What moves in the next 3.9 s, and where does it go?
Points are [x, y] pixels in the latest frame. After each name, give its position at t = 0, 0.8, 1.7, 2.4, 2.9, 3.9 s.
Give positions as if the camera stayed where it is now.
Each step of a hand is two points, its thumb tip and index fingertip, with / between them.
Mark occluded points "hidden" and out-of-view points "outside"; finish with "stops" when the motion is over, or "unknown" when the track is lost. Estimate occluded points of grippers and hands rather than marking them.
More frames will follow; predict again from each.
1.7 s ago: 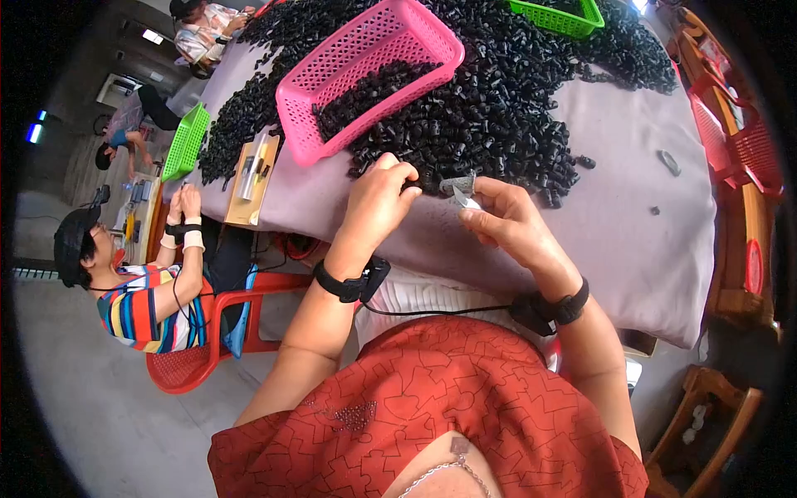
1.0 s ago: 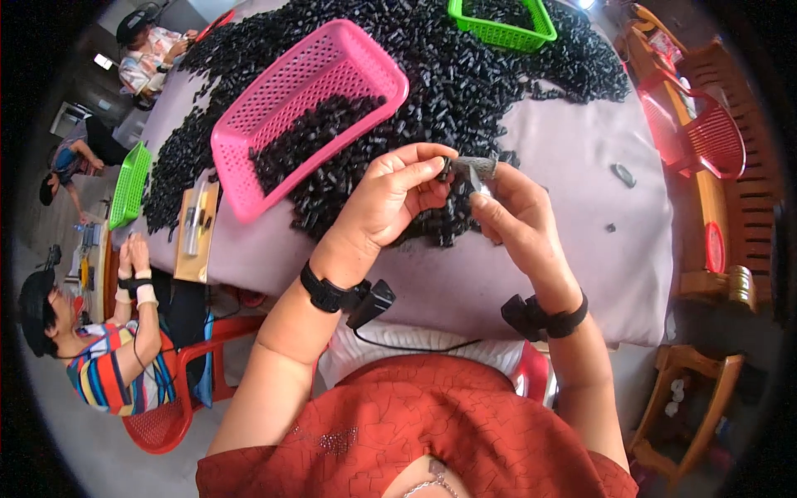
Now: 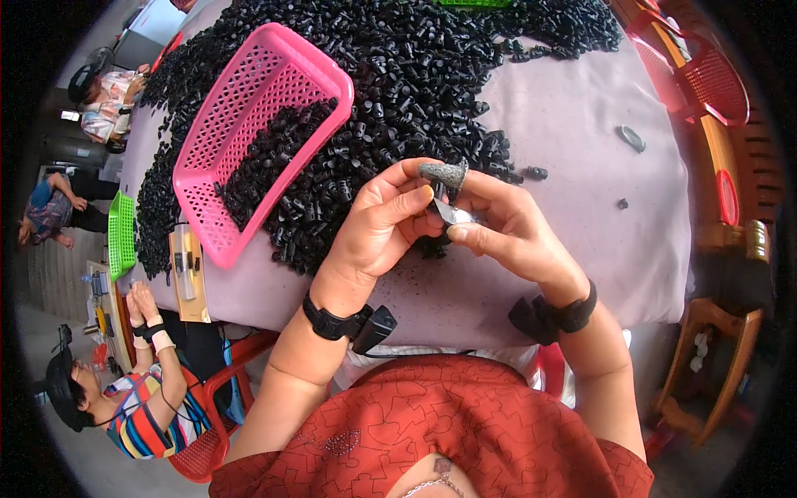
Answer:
small trimming knife: [455, 215] [474, 186] [470, 189] [463, 199] [454, 208] [453, 208]
small black plastic part: [438, 193] [421, 184] [425, 183] [428, 180] [436, 193] [434, 195]
left hand: [425, 184]/[436, 162] [407, 171]/[423, 161] [403, 169]/[423, 159] [414, 174]/[429, 143] [428, 180]/[436, 151] [426, 184]/[440, 158]
right hand: [453, 233]/[434, 177] [467, 193]/[456, 181] [463, 195]/[452, 181] [459, 208]/[448, 164] [451, 224]/[437, 169] [450, 218]/[435, 184]

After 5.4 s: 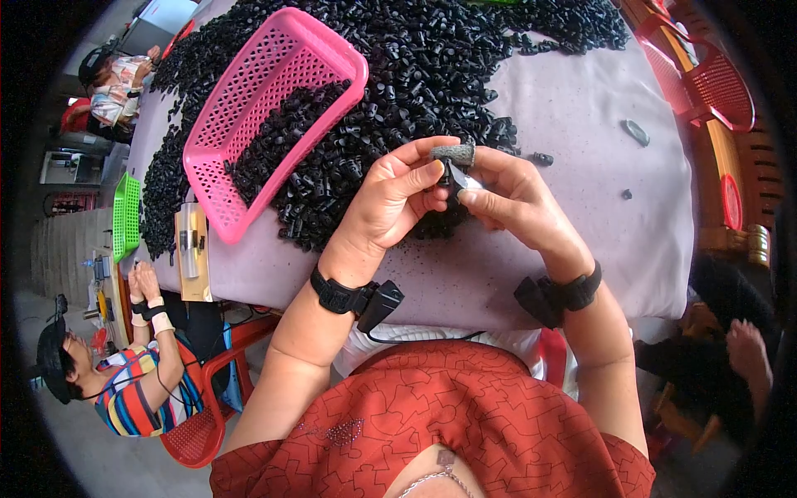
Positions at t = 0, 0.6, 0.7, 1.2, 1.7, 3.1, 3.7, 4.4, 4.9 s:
small trimming knife: [467, 182] [464, 190] [462, 189] [464, 193] [477, 177] [475, 167] [474, 179] [461, 187] [460, 189]
small black plastic part: hidden hidden hidden hidden hidden [402, 155] [435, 158] [438, 164] [443, 173]
left hand: [434, 164]/[451, 140] [434, 162]/[455, 138] [433, 162]/[454, 139] [434, 164]/[455, 139] [441, 165]/[458, 138] [407, 161]/[407, 140] [421, 150]/[429, 145] [423, 153]/[432, 134] [433, 159]/[441, 138]
right hand: [461, 196]/[447, 160] [462, 202]/[443, 168] [459, 199]/[443, 168] [462, 204]/[444, 174] [473, 186]/[454, 166] [470, 173]/[459, 168] [469, 192]/[456, 134] [456, 201]/[443, 152] [458, 200]/[441, 153]

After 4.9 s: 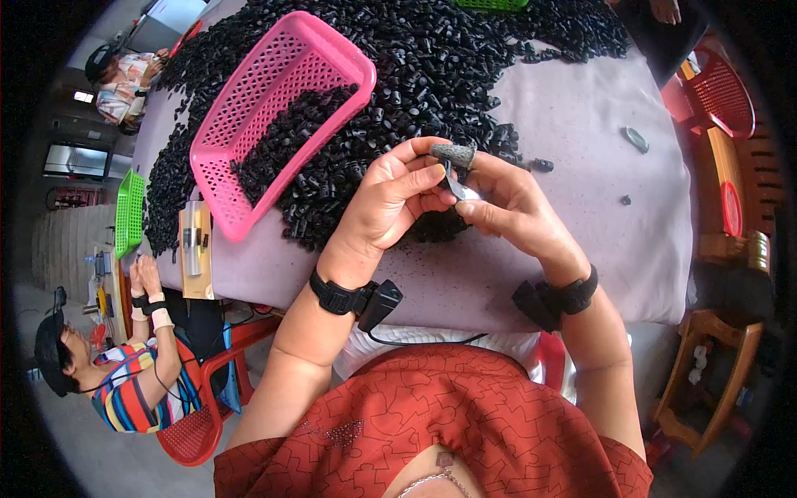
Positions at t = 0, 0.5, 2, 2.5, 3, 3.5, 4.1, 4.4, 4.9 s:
small trimming knife: [462, 192] [470, 180] [474, 172] [467, 184] [462, 187] [466, 182] [465, 189] [464, 189] [467, 178]
small black plastic part: [446, 177] [448, 176] [431, 163] [434, 160] [442, 171] [446, 172] stops
left hand: [436, 163]/[445, 143] [441, 169]/[455, 148] [416, 151]/[435, 136] [422, 151]/[436, 133] [431, 158]/[444, 137] [436, 163]/[450, 139] stops
right hand: [460, 202]/[444, 157] [466, 191]/[451, 173] [469, 180]/[456, 158] [462, 194]/[449, 157] [459, 198]/[448, 157] [462, 191]/[448, 168] [461, 201]/[444, 166] [461, 199]/[443, 162] [462, 191]/[444, 164]

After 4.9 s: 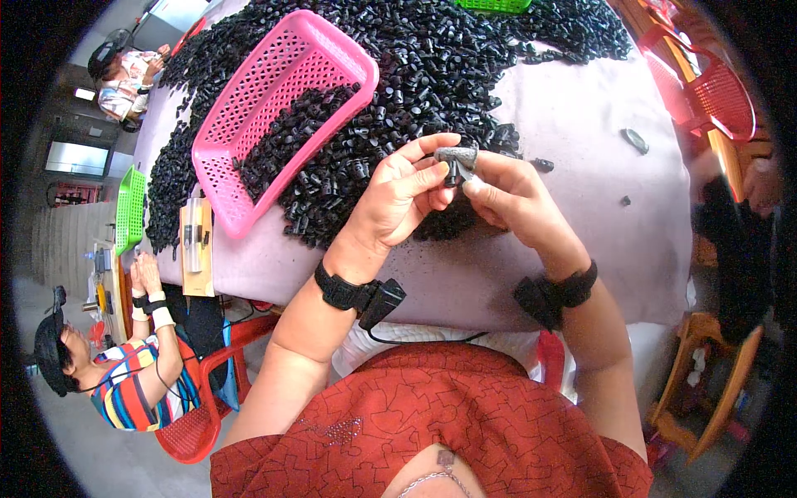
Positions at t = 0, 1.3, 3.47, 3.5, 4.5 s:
small trimming knife: [470, 177] [491, 172] [480, 173] stops
small black plastic part: [452, 174] [338, 104] hidden hidden hidden
small black plastic part: hidden hidden [459, 177] [459, 177] [449, 155]
left hand: [441, 162]/[455, 138] [339, 114]/[330, 97] [450, 187]/[460, 172] [450, 187]/[459, 171] [438, 160]/[451, 146]
right hand: [465, 189]/[447, 163] [484, 176]/[469, 152] [471, 179]/[466, 174] [471, 180]/[466, 174] [471, 180]/[459, 164]

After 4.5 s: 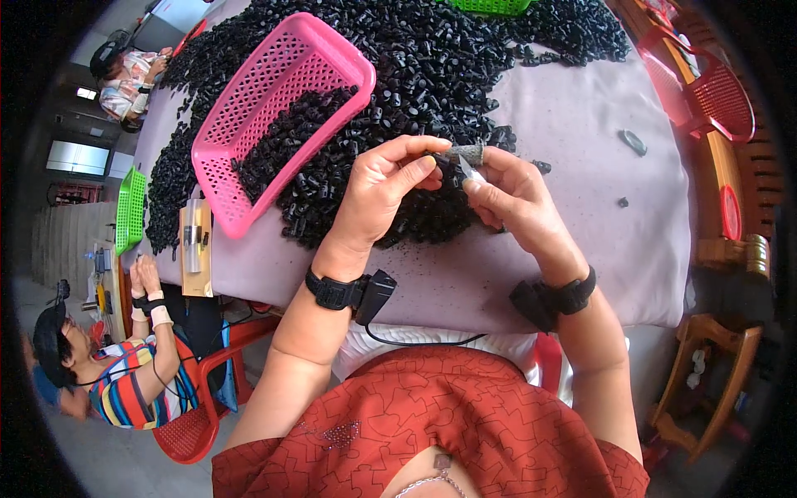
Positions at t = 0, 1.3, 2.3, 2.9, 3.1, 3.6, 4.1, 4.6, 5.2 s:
small trimming knife: [472, 174] [455, 196] [458, 189] [460, 193] stops
small black plastic part: [443, 157] [444, 173] [442, 180] stops
right hand: [465, 181]/[454, 165] [454, 207]/[439, 163] [457, 196]/[440, 169] [457, 205]/[439, 170] [458, 204]/[439, 170] [459, 209]/[438, 170] [458, 207]/[439, 171] [459, 207]/[440, 174] [460, 211]/[441, 179]

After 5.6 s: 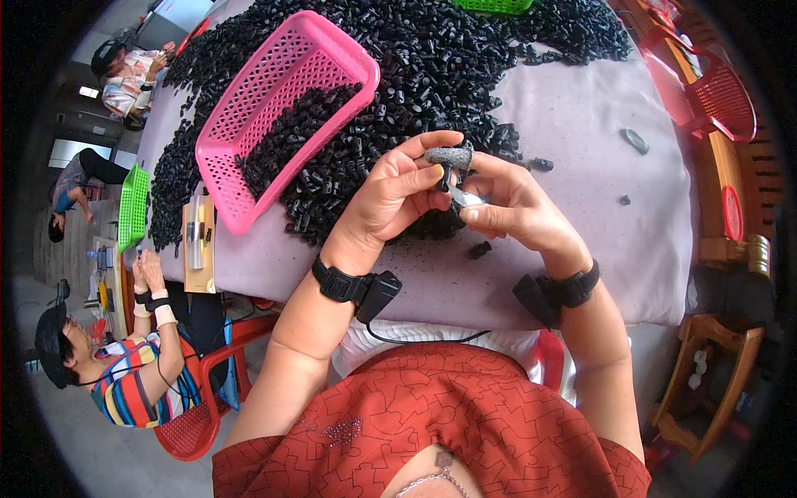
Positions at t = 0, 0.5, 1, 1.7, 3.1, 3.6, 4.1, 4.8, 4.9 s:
small trimming knife: [464, 198] [464, 194] [465, 200] [481, 174] [505, 151] [490, 156] [473, 178] [472, 189] [471, 185]
small black plastic part: [479, 250] [479, 250] [479, 250] [479, 250] hidden [443, 149] [449, 157] [455, 173] [454, 173]
left hand: [439, 167]/[457, 136] [439, 165]/[455, 137] [441, 166]/[456, 139] [433, 158]/[442, 132] [478, 253]/[487, 238] [436, 149]/[439, 141] [435, 146]/[439, 128] [445, 159]/[459, 130] [443, 160]/[460, 132]
right hand: [464, 211]/[443, 175] [462, 207]/[442, 166] [463, 209]/[441, 166] [478, 182]/[457, 150] [498, 144]/[492, 152] [484, 161]/[475, 159] [470, 187]/[457, 141] [470, 195]/[448, 164] [470, 194]/[448, 163]

